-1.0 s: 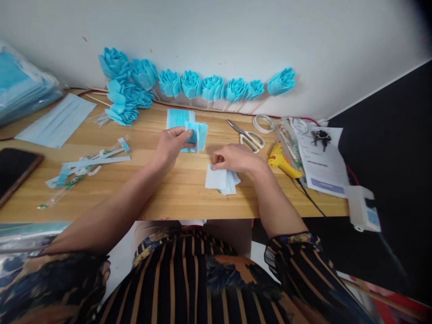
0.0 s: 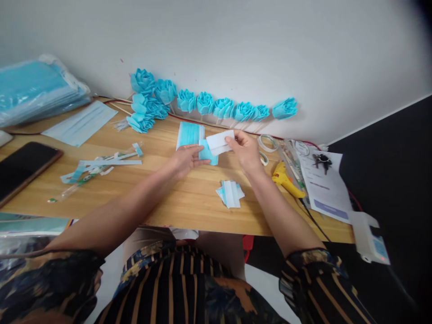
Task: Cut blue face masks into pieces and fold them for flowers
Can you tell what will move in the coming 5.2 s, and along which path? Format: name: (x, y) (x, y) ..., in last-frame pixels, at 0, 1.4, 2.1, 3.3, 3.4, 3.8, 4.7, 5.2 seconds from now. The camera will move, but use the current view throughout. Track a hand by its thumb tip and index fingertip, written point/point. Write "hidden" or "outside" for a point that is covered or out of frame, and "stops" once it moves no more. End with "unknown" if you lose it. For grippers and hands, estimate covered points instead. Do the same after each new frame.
cut blue and white mask piece: (220, 142) (212, 151) (220, 151) hidden hidden hidden hidden hidden
cut blue and white mask piece: (232, 193) (232, 193) (232, 193) (232, 193) (232, 193) (226, 187) (225, 179) (225, 180)
left hand: (205, 147)/(203, 148) (210, 148)/(208, 154) (213, 152)/(207, 161) (211, 146)/(201, 151) (211, 147)/(203, 152) (212, 149)/(207, 154) stops
right hand: (228, 135)/(224, 134) (216, 152)/(212, 143) (211, 154)/(213, 141) (241, 191)/(235, 193) (241, 195)/(232, 195) (235, 191)/(228, 193) (235, 185)/(228, 184) (233, 186)/(226, 184)

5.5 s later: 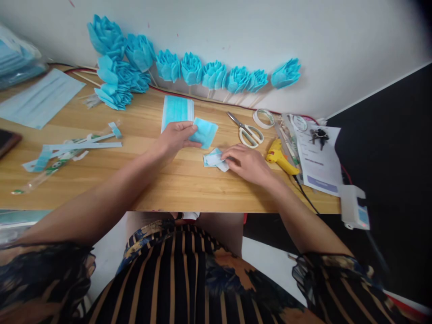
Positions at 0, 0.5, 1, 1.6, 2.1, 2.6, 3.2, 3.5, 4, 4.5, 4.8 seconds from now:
stack of blue mask pieces: (205, 133) (204, 130) (203, 128) (201, 130) (207, 131) (206, 136) (206, 135) (207, 133) (200, 123) (196, 122) (196, 123)
cut blue and white mask piece: (215, 157) (218, 147) (211, 144) (203, 145) (204, 148) (204, 145) (207, 126) (208, 126) hidden hidden hidden
left hand: (200, 127)/(198, 134) (203, 124)/(201, 131) (203, 125)/(202, 132) (206, 129)/(204, 135) (208, 135)/(207, 143) (207, 136)/(213, 139) (203, 126)/(208, 128) (203, 130)/(205, 131) (197, 122)/(197, 123) (191, 119)/(186, 121) (191, 120)/(186, 121)
right hand: (228, 161)/(221, 162) (224, 147)/(219, 143) (219, 135)/(212, 138) (207, 138)/(191, 118) (209, 136)/(198, 109) (207, 136)/(204, 107) (213, 130)/(215, 103) (213, 130)/(214, 104) (214, 131)/(210, 109) (209, 159)/(211, 159) (217, 165)/(213, 168)

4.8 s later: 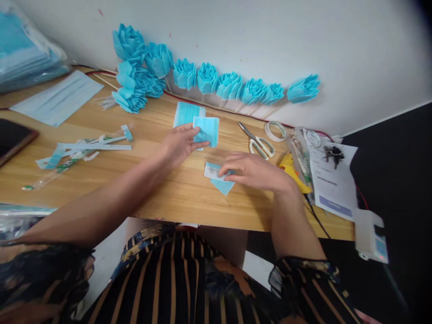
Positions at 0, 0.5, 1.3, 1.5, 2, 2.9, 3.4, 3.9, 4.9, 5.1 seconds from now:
stack of blue mask pieces: (207, 131) (207, 132) (213, 134) (210, 129) (212, 145) (211, 137) (215, 135) (215, 135) (213, 141) (214, 141)
cut blue and white mask piece: (215, 172) (215, 170) (215, 167) (211, 151) (216, 153) (211, 137) hidden hidden hidden hidden
left hand: (201, 128)/(196, 129) (203, 129)/(197, 131) (212, 133)/(213, 137) (213, 134)/(212, 139) (218, 134)/(218, 146) (209, 133)/(212, 132) (213, 136)/(215, 134) (215, 135)/(215, 137) (214, 137)/(204, 141) (213, 137)/(204, 142)
right hand: (224, 177)/(220, 179) (227, 172)/(219, 174) (217, 152)/(218, 157) (213, 141)/(209, 146) (216, 144)/(214, 143) (214, 141)/(214, 118) (221, 137)/(221, 113) (214, 141)/(220, 109) (236, 172)/(236, 172) (238, 171)/(236, 170)

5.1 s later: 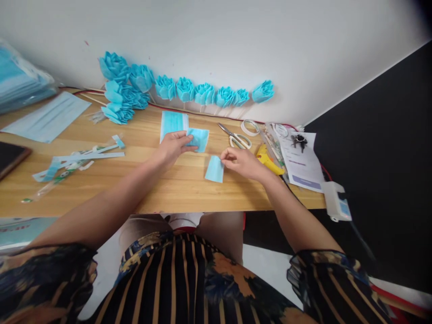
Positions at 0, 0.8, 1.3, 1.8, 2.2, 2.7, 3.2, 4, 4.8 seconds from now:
stack of blue mask pieces: (198, 140) (197, 138) (190, 139) (190, 133) (188, 131) (197, 135) (199, 145) (204, 147) (208, 146)
cut blue and white mask piece: (215, 169) (210, 160) (200, 152) (202, 142) (202, 135) (198, 151) (199, 149) hidden hidden
left hand: (197, 136)/(189, 141) (201, 138)/(198, 142) (200, 144)/(196, 142) (197, 138)/(191, 137) (193, 133)/(191, 132) (198, 136)/(197, 139) (201, 147)/(205, 140) (202, 147)/(202, 129) (204, 147)/(202, 148)
right hand: (222, 163)/(221, 163) (210, 153)/(192, 146) (198, 148)/(184, 133) (199, 145)/(196, 114) (208, 129)/(206, 133) (196, 144)/(192, 148) (199, 140)/(198, 142) (200, 138)/(199, 140) (203, 134)/(204, 137)

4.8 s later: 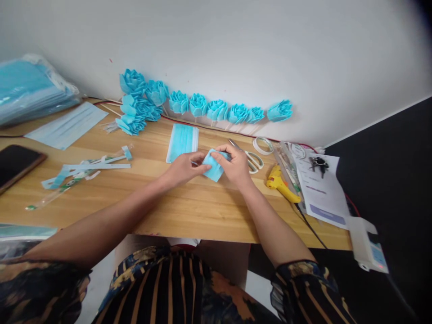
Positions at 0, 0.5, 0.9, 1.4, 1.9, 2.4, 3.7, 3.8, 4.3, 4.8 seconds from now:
stack of blue mask pieces: (215, 165) (209, 155) (208, 155) (209, 149) (205, 153) (202, 152) (205, 157) (206, 156) (207, 151) (204, 161)
left hand: (211, 166)/(209, 167) (207, 154)/(199, 159) (206, 151)/(198, 155) (204, 150)/(201, 152) (198, 141)/(208, 144) (200, 152)/(199, 141) (201, 156)/(202, 136) (203, 155)/(201, 134) (199, 144)/(204, 153) (203, 155)/(204, 160)
right hand: (212, 153)/(213, 155) (209, 157)/(209, 144) (208, 157)/(213, 159) (212, 153)/(213, 156) (218, 156)/(206, 157) (207, 157)/(205, 157) (204, 157)/(206, 154) (206, 155)/(212, 161) (209, 154)/(210, 153) (205, 157)/(206, 151)

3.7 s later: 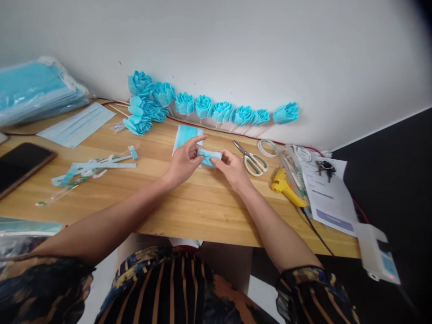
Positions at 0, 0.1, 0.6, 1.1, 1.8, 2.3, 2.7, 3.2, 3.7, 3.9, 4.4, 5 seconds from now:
left hand: (206, 158)/(207, 137) (208, 156)/(207, 136) (204, 145)/(209, 155) (208, 156)/(208, 162) (211, 157)/(210, 160) (203, 158)/(206, 157) (204, 157)/(205, 158) (205, 150)/(204, 153) (208, 152)/(205, 156) (209, 153)/(206, 156) (211, 155)/(208, 157) (206, 152)/(204, 156)
right hand: (209, 158)/(211, 156) (211, 156)/(217, 162) (214, 156)/(214, 155) (210, 158)/(211, 152) (213, 157)/(212, 154) (211, 164)/(213, 156) (213, 159)/(213, 153) (216, 155)/(220, 148) (219, 153)/(220, 153) (219, 152)/(220, 153) (215, 154)/(216, 159) (207, 163)/(216, 167)

